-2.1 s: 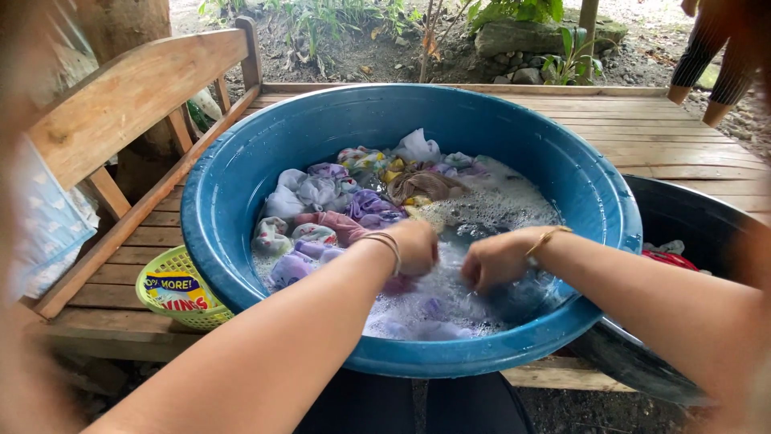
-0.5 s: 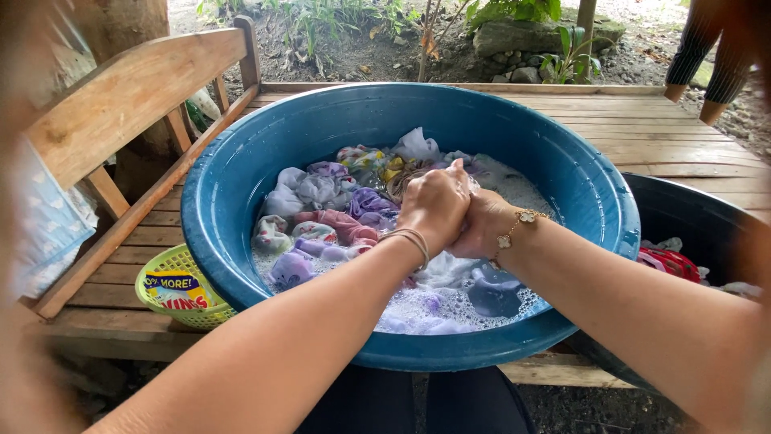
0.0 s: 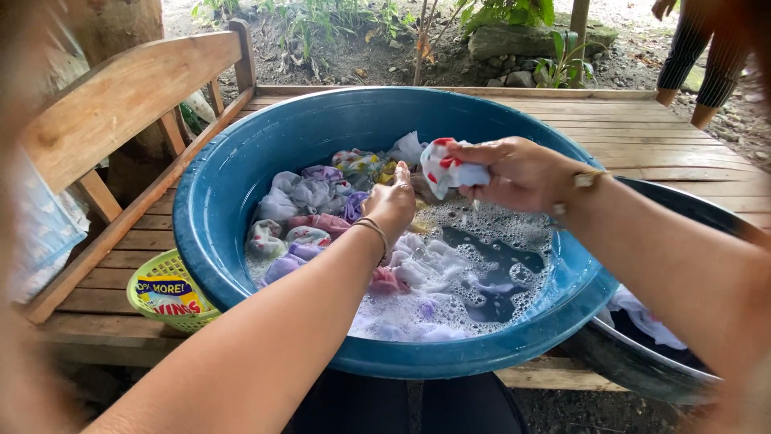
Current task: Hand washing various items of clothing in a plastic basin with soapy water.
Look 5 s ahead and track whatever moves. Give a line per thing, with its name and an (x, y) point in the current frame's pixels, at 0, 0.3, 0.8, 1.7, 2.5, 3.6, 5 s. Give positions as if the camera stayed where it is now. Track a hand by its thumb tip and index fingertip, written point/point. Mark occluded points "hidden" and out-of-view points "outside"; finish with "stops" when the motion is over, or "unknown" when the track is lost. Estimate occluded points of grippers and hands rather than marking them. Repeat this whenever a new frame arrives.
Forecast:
small white cloth with red and butterfly print: (448, 166) (466, 277) (494, 304) (445, 218) (480, 220) (455, 211) (446, 205)
left hand: (401, 163)/(388, 201) (416, 184)/(399, 211) (432, 220)/(405, 223) (459, 162)/(439, 185) (437, 230)/(417, 227) (453, 201)/(445, 218) (438, 164)/(431, 187)
right hand: (455, 143)/(441, 159) (460, 293)/(468, 287) (490, 311)/(494, 303) (432, 197)/(417, 215) (524, 202)/(519, 200) (440, 234)/(448, 220) (449, 147)/(403, 179)

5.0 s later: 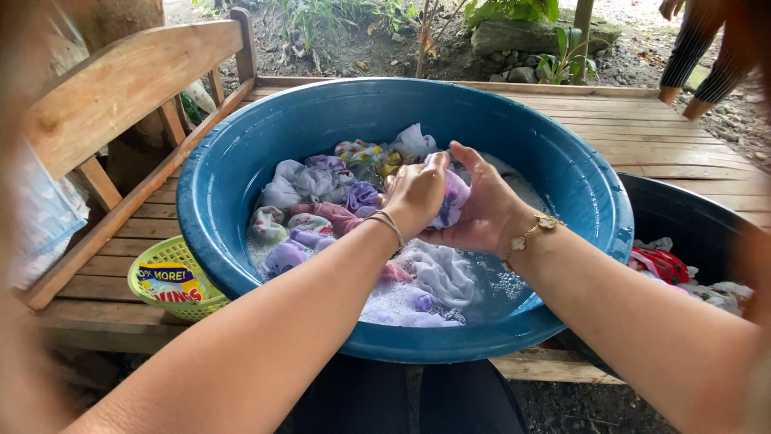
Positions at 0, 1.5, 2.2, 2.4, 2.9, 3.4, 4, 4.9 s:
small white cloth with red and butterfly print: (449, 199) (460, 221) (448, 183) (440, 198) (424, 199) (431, 202) (590, 157) hidden
left hand: (443, 158)/(434, 181) (453, 151)/(428, 143) (417, 131)/(456, 186) (445, 141)/(466, 175) (410, 134)/(429, 175) (399, 145)/(430, 173) (466, 172)/(438, 152) (441, 172)/(423, 178)
right hand: (455, 141)/(408, 172) (447, 166)/(427, 176) (487, 134)/(438, 152) (455, 167)/(457, 177) (478, 145)/(464, 177) (437, 143)/(423, 172) (589, 130)/(575, 134) (489, 322)/(485, 303)

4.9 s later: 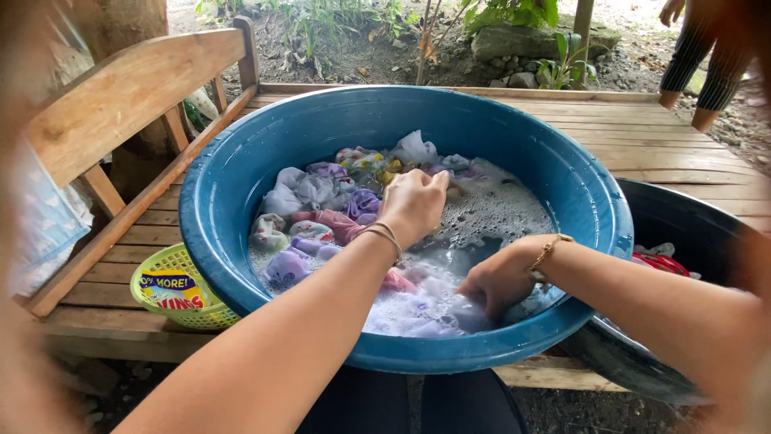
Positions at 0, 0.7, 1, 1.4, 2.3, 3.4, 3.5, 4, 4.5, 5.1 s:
white garment: (443, 287) (452, 186) (459, 175) (451, 219) (472, 295) (449, 175) (455, 194) (479, 246) (493, 259) (479, 262)
left hand: (442, 177)/(424, 183) (458, 141)/(450, 147) (491, 166)/(462, 173) (440, 150)/(437, 172) (461, 177)/(439, 200) (458, 149)/(448, 159) (456, 149)/(444, 161) (414, 291)/(403, 281) (412, 267)/(409, 266) (454, 278)/(450, 229)
right hand: (491, 327)/(487, 307) (475, 165)/(462, 182) (431, 187)/(417, 204) (449, 185)/(437, 199) (454, 262)/(451, 286) (444, 181)/(426, 191) (445, 174)/(423, 184) (490, 273)/(485, 277) (456, 234)/(462, 212) (448, 225)/(454, 231)

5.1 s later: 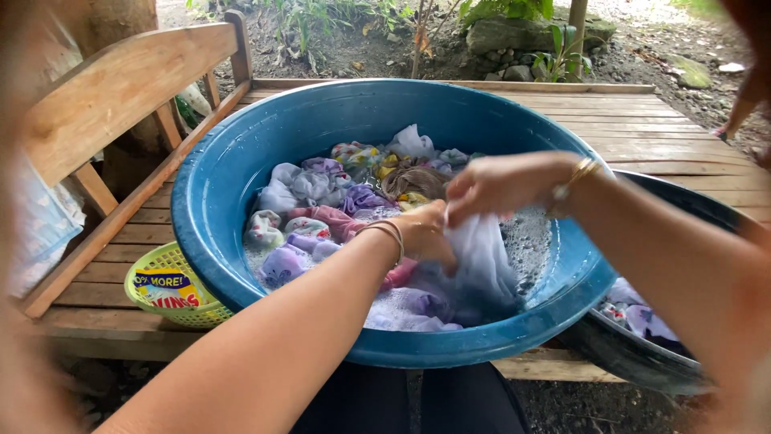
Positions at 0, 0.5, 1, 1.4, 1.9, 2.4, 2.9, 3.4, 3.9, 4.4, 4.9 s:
white garment: (477, 259) (460, 149) (442, 177) (437, 188) (423, 189) (447, 169) (501, 223) (475, 208) (445, 173) (444, 189) (483, 258)
left hand: (452, 274)/(447, 225) (465, 224)/(457, 212) (423, 126)/(422, 129) (434, 134)/(437, 141) (412, 160)/(439, 155) (401, 146)/(400, 172) (438, 203)/(410, 194) (476, 134)/(471, 166) (462, 122)/(442, 140) (432, 119)/(437, 150) (446, 206)/(413, 187)
right hand: (446, 221)/(452, 227) (466, 53)/(470, 45) (467, 146)/(446, 168) (442, 153)/(426, 161) (422, 157)/(427, 156) (450, 133)/(475, 105) (490, 308)/(500, 299) (478, 121)/(472, 118) (446, 166)/(443, 179) (444, 187)/(421, 191) (485, 288)/(482, 287)

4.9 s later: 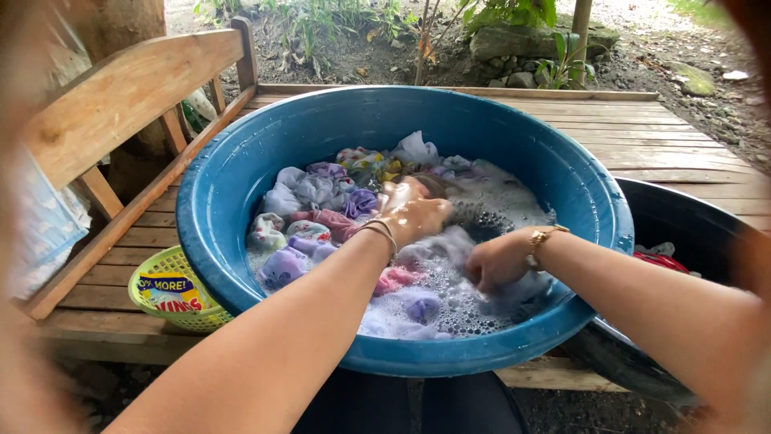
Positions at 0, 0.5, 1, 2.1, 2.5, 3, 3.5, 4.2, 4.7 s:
white garment: (482, 263) (471, 156) (444, 173) (415, 214) (414, 214) (442, 232) (674, 220) (637, 338) (637, 338)
white garment: (486, 294) (486, 294) (486, 294) (486, 294) (486, 294) (486, 294) (486, 294) (479, 277) (474, 196)
left hand: (445, 211)/(413, 192) (453, 200)/(452, 198) (426, 128)/(433, 144) (390, 154)/(414, 181) (386, 153)/(412, 189) (427, 159)/(419, 182) (479, 209)/(452, 149) (483, 173)/(450, 176) (441, 157)/(443, 161)
right hand: (483, 293)/(481, 292) (536, 90)/(526, 104) (467, 160)/(446, 169) (391, 237)/(407, 243) (400, 241)/(418, 244) (415, 252)/(424, 241) (623, 189)/(689, 119) (465, 217)/(467, 222) (523, 173)/(524, 186)

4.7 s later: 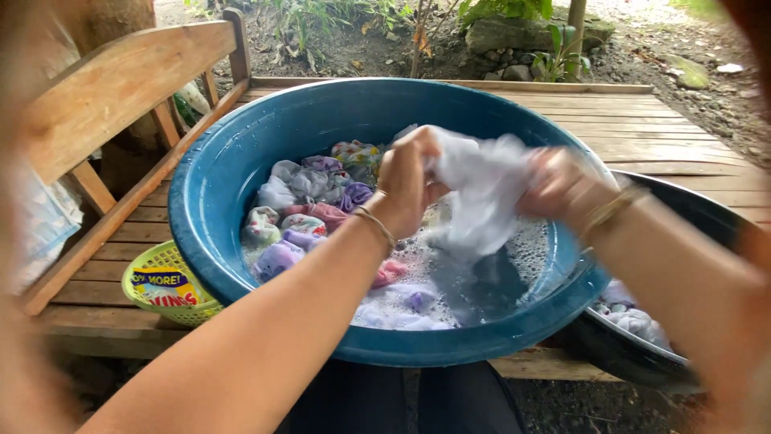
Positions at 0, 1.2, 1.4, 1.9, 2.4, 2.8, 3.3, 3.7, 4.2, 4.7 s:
white garment: (479, 187) (452, 247) (470, 179) (450, 170) (446, 186) (426, 189) (420, 194) (425, 195) (549, 165) (655, 302)
left hand: (447, 148)/(448, 153) (480, 240)/(486, 217) (472, 215)/(468, 205) (431, 143)/(454, 133) (457, 146)/(435, 125) (386, 135)/(420, 161) (398, 174)/(423, 175) (406, 177)/(429, 179) (438, 188)/(410, 174) (388, 249)/(389, 243)
right hand: (526, 165)/(527, 178) (475, 199)/(462, 194) (542, 55)/(513, 82) (480, 169)/(455, 174) (464, 163)/(421, 176) (438, 158)/(434, 172) (413, 160)/(424, 173) (415, 165)/(430, 178) (574, 91)/(578, 102) (585, 184)/(613, 130)

